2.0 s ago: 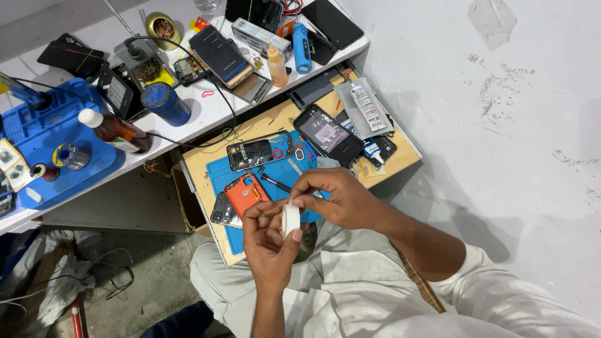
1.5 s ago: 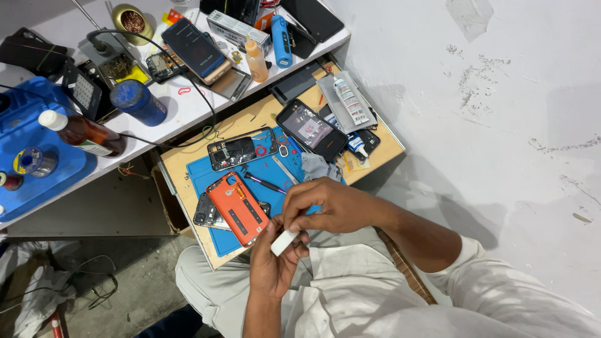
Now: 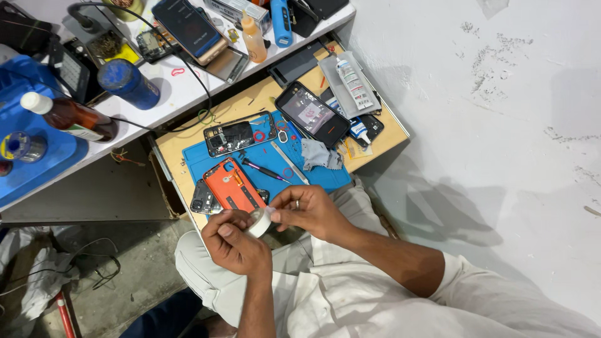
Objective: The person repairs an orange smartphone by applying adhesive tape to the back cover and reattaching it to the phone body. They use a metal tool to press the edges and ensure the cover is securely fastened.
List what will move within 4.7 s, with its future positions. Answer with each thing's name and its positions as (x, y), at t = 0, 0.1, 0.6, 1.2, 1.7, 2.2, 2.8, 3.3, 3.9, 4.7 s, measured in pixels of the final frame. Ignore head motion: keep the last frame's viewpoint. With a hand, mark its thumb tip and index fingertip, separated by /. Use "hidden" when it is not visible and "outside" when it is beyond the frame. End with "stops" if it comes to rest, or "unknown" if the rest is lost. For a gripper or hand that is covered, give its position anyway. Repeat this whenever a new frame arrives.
white tape roll: (259, 223) (263, 226) (275, 240) (287, 244) (289, 239) (287, 253) (294, 254) (297, 254) stops
black smartphone with lit screen: (312, 114) (312, 114) (312, 114) (312, 114) (299, 111) (258, 141) (264, 141) stops
left hand: (225, 227)/(230, 217) (235, 228)/(237, 220) (289, 236)/(263, 217) (288, 230)/(290, 228) (288, 235)/(288, 234) (287, 248)/(286, 244) (291, 248)/(289, 241) (296, 243)/(294, 238) stops
right hand: (276, 215)/(271, 210) (278, 214)/(277, 214) (286, 229)/(290, 226) (293, 226)/(295, 220) (297, 137)/(314, 88) (264, 165)/(251, 113) (342, 145)/(342, 143) (345, 143)/(344, 143) (343, 138)/(343, 138) (346, 151)/(352, 151)

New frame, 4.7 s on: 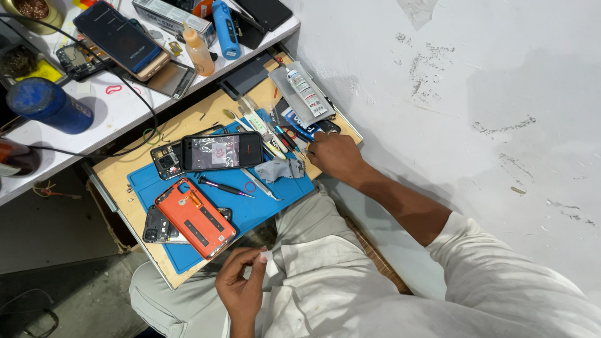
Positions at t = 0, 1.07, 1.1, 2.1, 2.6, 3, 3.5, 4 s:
white tape roll: (269, 265) (238, 204) (239, 204) (225, 194) (229, 209) (232, 215) (226, 218) (219, 221)
left hand: (264, 257)/(263, 251) (227, 194)/(229, 191) (228, 194)/(229, 191) (214, 186)/(215, 183) (223, 191)/(221, 187) (227, 191)/(225, 186) (229, 193)/(225, 191) (201, 195)/(204, 190)
right hand: (309, 155)/(315, 155) (304, 165)/(297, 163) (302, 167)/(295, 165) (248, 190)/(241, 183) (240, 209)/(236, 204) (238, 212)/(238, 207) (241, 216)/(240, 210) (276, 158)/(278, 156)

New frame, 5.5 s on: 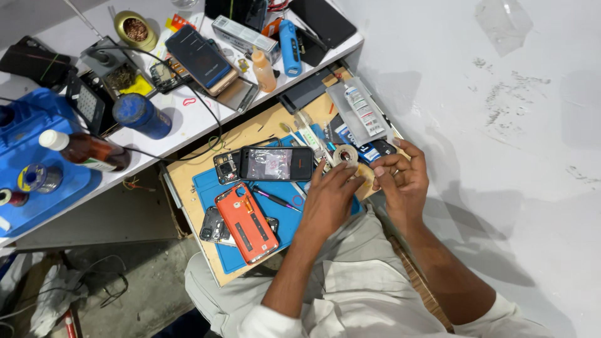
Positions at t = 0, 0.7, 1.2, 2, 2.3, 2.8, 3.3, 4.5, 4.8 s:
orange phone back cover: (247, 223) (236, 238) (259, 260) (290, 265) (292, 264) (291, 269) (294, 269) (299, 267) (302, 266)
small piece of translucent tape: hidden (260, 185) (266, 185) (264, 195) (267, 192) (268, 193) (279, 194) (285, 202) (287, 201)
left hand: (349, 193)/(359, 178) (219, 282)/(218, 272) (237, 235)/(242, 219) (273, 240)/(264, 216) (281, 245)/(272, 215) (283, 248)/(274, 215) (284, 247)/(278, 218) (288, 247)/(279, 217) (291, 245)/(283, 217)
right hand: (378, 167)/(396, 140) (262, 224)/(266, 180) (282, 224)/(271, 182) (285, 238)/(269, 189) (290, 234)/(271, 186) (288, 233)/(272, 189) (295, 228)/(284, 189) (298, 233)/(290, 195) (298, 229)/(292, 197)

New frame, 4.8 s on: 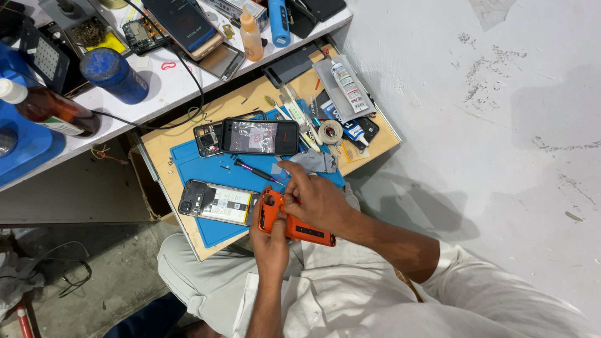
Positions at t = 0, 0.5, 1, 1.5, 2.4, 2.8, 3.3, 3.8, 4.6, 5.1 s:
orange phone back cover: (297, 223) (284, 231) (273, 242) (271, 243) (260, 245) (259, 250) (264, 252) (269, 251) (286, 279) (286, 279)
small piece of translucent tape: (277, 171) (255, 186) (239, 200) (240, 205) (242, 205) (242, 203) (237, 207) (245, 207) (283, 246) (271, 256)
left hand: (280, 216)/(271, 190) (260, 221)/(260, 205) (254, 221)/(250, 219) (255, 221)/(251, 220) (238, 231)/(231, 233) (241, 231)/(234, 235) (244, 233)/(237, 236) (246, 234)/(241, 238) (256, 261)/(240, 244) (260, 261)/(236, 241)
right hand: (287, 200)/(283, 166) (275, 207)/(263, 179) (262, 220)/(245, 194) (262, 219)/(245, 196) (262, 224)/(247, 197) (261, 231)/(246, 199) (261, 226)/(238, 201) (265, 227)/(251, 202) (273, 244)/(270, 241) (259, 254)/(241, 239)

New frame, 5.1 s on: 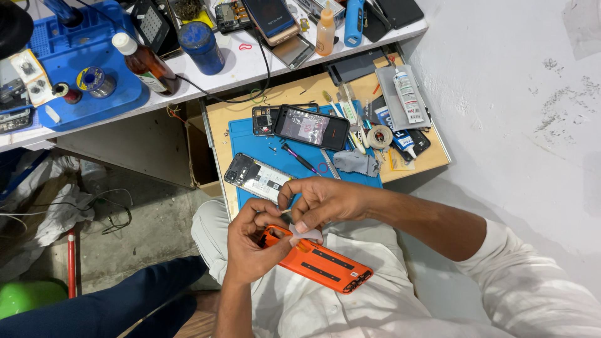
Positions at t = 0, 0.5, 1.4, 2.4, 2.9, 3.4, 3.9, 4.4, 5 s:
orange phone back cover: (316, 260) (314, 257) (313, 252) (302, 224) (302, 225) (301, 225) (299, 227) (295, 221) (297, 210)
left hand: (294, 237)/(277, 213) (294, 239)/(278, 214) (291, 235)/(275, 213) (283, 205)/(275, 197) (284, 206)/(275, 200) (284, 206)/(273, 200) (282, 205)/(270, 199) (274, 205)/(262, 200) (271, 207)/(259, 185)
right hand: (298, 228)/(282, 212) (298, 229)/(281, 216) (298, 229)/(290, 218) (300, 206)/(303, 177) (300, 201)/(294, 181) (298, 202)/(289, 183) (297, 213)/(286, 193) (308, 206)/(301, 176) (326, 191)/(309, 194)

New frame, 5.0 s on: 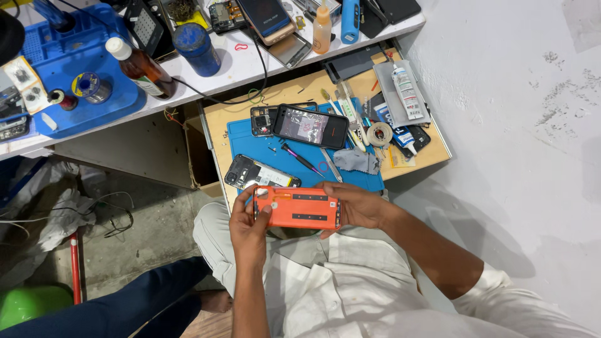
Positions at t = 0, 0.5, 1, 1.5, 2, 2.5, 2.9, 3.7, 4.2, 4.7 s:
orange phone back cover: (296, 208) (285, 163) (270, 164) (263, 165) (259, 169) (261, 165) (262, 166) (260, 163) (260, 159) (264, 156)
left hand: (270, 207)/(257, 185) (251, 190)/(212, 158) (267, 192)/(212, 157) (260, 189)/(238, 183) (266, 196)/(247, 179) (248, 176)/(242, 169) (245, 176)/(244, 174) (245, 176)/(242, 170) (248, 176)/(246, 175) (249, 177)/(248, 176)
right hand: (325, 189)/(307, 193) (309, 165)/(293, 163) (288, 178)/(278, 158) (282, 185)/(273, 160) (274, 189)/(267, 164) (276, 182)/(269, 163) (277, 184)/(269, 165) (277, 179)/(267, 170) (274, 179)/(262, 171) (254, 181)/(247, 173)

